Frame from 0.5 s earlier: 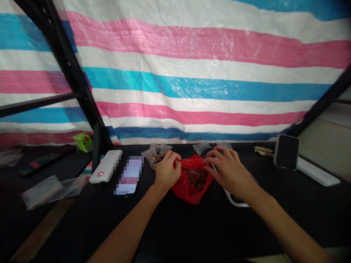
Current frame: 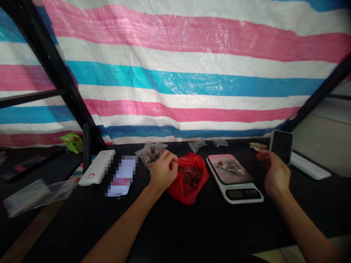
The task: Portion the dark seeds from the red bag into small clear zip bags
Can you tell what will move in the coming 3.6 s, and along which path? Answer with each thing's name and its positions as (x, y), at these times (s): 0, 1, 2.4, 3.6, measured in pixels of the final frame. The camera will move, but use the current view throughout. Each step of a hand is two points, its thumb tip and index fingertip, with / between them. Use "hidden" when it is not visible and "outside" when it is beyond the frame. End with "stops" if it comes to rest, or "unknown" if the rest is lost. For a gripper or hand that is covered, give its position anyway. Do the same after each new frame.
small clear zip bag of seeds: (231, 167) (215, 166) (230, 167) (230, 167)
left hand: (173, 160)/(177, 162) (177, 164)/(182, 166) (176, 163)/(181, 166) (178, 168)/(183, 165)
right hand: (271, 152)/(258, 151) (213, 167)/(205, 159) (246, 163)/(239, 148) (257, 163)/(254, 159)

